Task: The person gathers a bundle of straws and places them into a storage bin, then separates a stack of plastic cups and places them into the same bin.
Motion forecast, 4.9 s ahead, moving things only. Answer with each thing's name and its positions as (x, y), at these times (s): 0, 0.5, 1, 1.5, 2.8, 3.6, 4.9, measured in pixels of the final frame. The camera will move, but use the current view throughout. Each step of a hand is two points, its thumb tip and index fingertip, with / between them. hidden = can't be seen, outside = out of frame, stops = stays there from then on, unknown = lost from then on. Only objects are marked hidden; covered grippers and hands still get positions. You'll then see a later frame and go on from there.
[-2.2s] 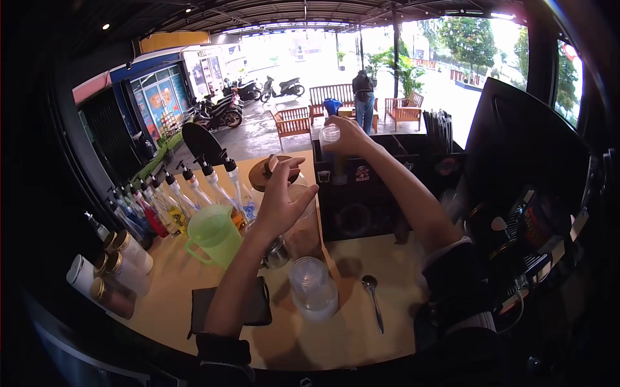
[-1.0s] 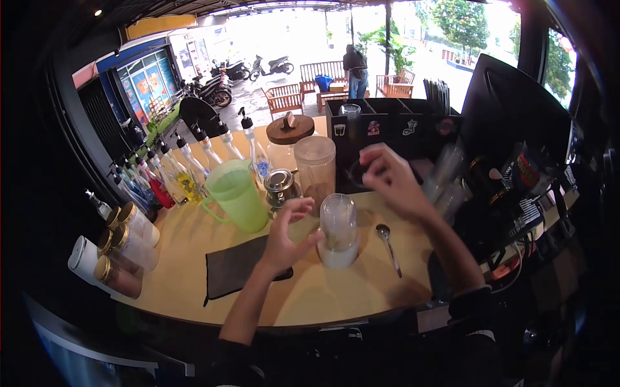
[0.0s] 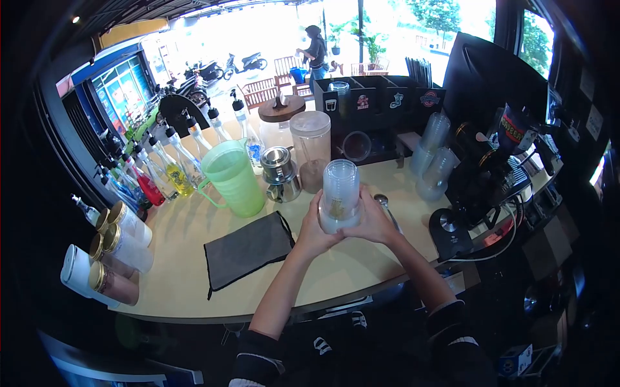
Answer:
stack of clear plastic cups: (340, 197) (336, 225) (286, 294) stops
small bunch of clear plastic cups: hidden (341, 175) (278, 200) (217, 242) (248, 266) (261, 262) (262, 273)
left hand: (347, 230)/(324, 189) (346, 236)/(327, 194) (242, 234)/(207, 160) (212, 259)/(194, 232) (242, 294)/(224, 254) (236, 286)/(234, 255) (248, 292)/(234, 260)
right hand: (341, 229)/(351, 184) (338, 219)/(352, 173) (322, 239)/(310, 162) (246, 244)/(244, 234) (288, 275)/(285, 266) (300, 252)/(290, 229) (293, 265)/(278, 232)

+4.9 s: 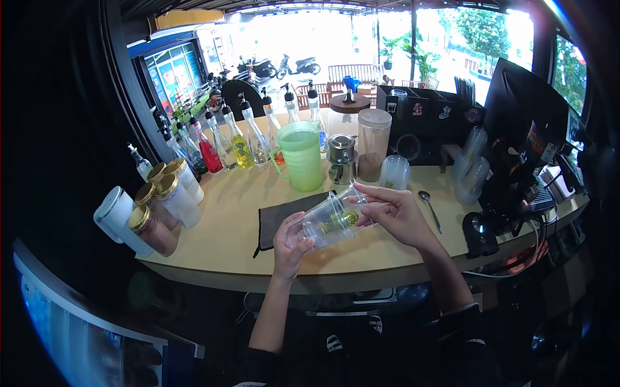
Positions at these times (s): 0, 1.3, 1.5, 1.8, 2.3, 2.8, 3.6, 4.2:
small bunch of clear plastic cups: (332, 218) (337, 215) (337, 215) (338, 214) (346, 196) (398, 130) (437, 66) (432, 88)
left hand: (312, 237)/(302, 210) (330, 239)/(311, 199) (328, 239)/(311, 199) (330, 236)/(313, 197) (339, 202)/(324, 181) (402, 132)/(370, 99) (423, 92)/(404, 66) (425, 100)/(414, 79)
right hand: (365, 206)/(356, 181) (368, 206)/(364, 181) (366, 208)/(362, 184) (367, 209)/(363, 185) (369, 209)/(379, 187) (435, 151)/(444, 133) (433, 66)/(439, 46) (432, 86)/(427, 73)

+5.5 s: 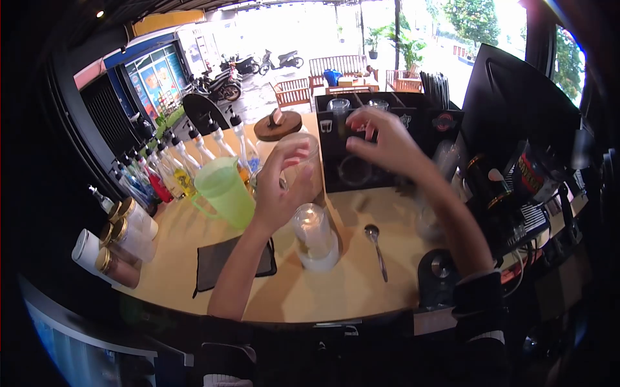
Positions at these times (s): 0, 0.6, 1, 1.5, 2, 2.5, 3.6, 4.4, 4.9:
stack of clear plastic cups: (315, 237) (312, 240) (314, 240) (313, 258) stops
small bunch of clear plastic cups: hidden hidden hidden (296, 211) (227, 269) (221, 267) (314, 136) (339, 85) (337, 102)
left hand: (310, 164)/(305, 141) (316, 281)/(297, 230) (318, 276)/(295, 227) (315, 281)/(291, 229) (184, 302)/(167, 208) (205, 283)/(197, 250) (336, 170)/(283, 85) (310, 169)/(296, 136) (317, 170)/(304, 137)
right hand: (352, 142)/(354, 122) (311, 272)/(320, 225) (308, 275)/(319, 228) (301, 258)/(317, 207) (263, 314)/(255, 242) (246, 291)/(237, 272) (304, 155)/(300, 95) (333, 74)/(332, 55) (331, 102)/(328, 83)

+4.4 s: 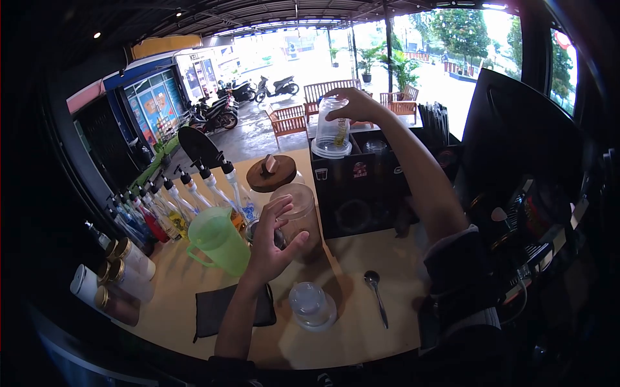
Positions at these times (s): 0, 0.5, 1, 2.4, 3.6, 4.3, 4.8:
small bunch of clear plastic cups: (333, 128) (332, 146) (329, 149) stops
small bunch of clear plastic cups: hidden hidden hidden hidden (315, 281) (300, 299) (249, 329)
left hand: (305, 232)/(289, 196) (313, 232)/(298, 197) (313, 235)/(300, 200) (309, 335)/(301, 285) (308, 326)/(296, 284) (260, 328)/(236, 270) (222, 335)/(212, 291)
right hand: (326, 118)/(325, 95) (325, 148)/(322, 125) (326, 157)/(328, 133) (309, 339)/(315, 292) (304, 320)/(318, 277) (308, 352)/(306, 297) (299, 338)/(299, 305)

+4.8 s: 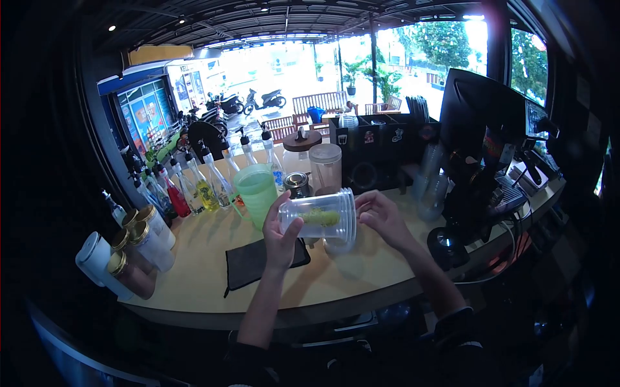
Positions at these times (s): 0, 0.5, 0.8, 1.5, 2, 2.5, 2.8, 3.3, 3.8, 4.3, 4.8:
stack of clear plastic cups: (339, 243) (339, 243) (339, 243) (339, 243) (339, 243) (339, 243) (339, 243) (339, 243) (339, 243) (338, 226) (335, 225)
small bunch of clear plastic cups: (319, 216) (327, 214) (341, 201) (394, 102) (381, 109) (376, 117) (375, 121) (377, 125) stops
left hand: (301, 217)/(287, 191) (314, 222)/(296, 198) (332, 200)/(308, 176) (398, 121)/(380, 79) (362, 141)/(355, 120) (364, 140)/(360, 120) (364, 140)/(360, 121) (362, 140)/(353, 121) (322, 189)/(320, 181) (320, 225)/(318, 218) (335, 240)/(326, 219)
right hand: (359, 215)/(355, 193) (357, 224)/(346, 214) (371, 217)/(362, 208) (393, 105)/(395, 82) (376, 104)/(371, 89) (373, 120)/(369, 109) (373, 126)/(372, 114) (371, 114)/(375, 107) (355, 213)/(355, 187) (340, 252)/(346, 213) (337, 243)/(341, 213)

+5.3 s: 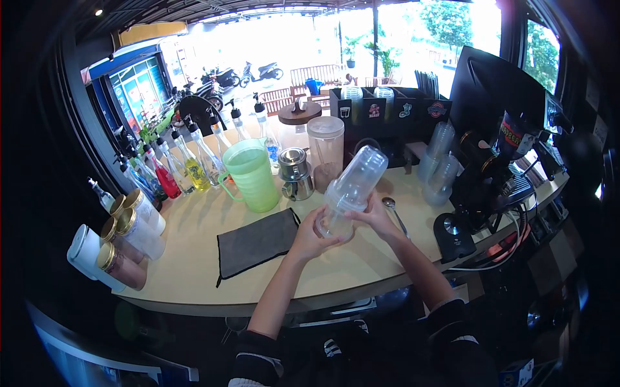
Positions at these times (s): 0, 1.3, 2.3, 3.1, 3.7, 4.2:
stack of clear plastic cups: (334, 223) (327, 236) stops
small bunch of clear plastic cups: (357, 180) (300, 215) (303, 221) (315, 218) (324, 215) (326, 198)
left hand: (342, 237)/(327, 206) (287, 233)/(275, 206) (281, 232)/(285, 212) (290, 225)/(294, 209) (302, 221)/(303, 205) (308, 201)/(308, 183)
right hand: (345, 214)/(353, 182) (341, 214)/(325, 203) (341, 218)/(328, 216) (354, 218)/(339, 214) (362, 218)/(350, 213) (355, 239)/(347, 222)

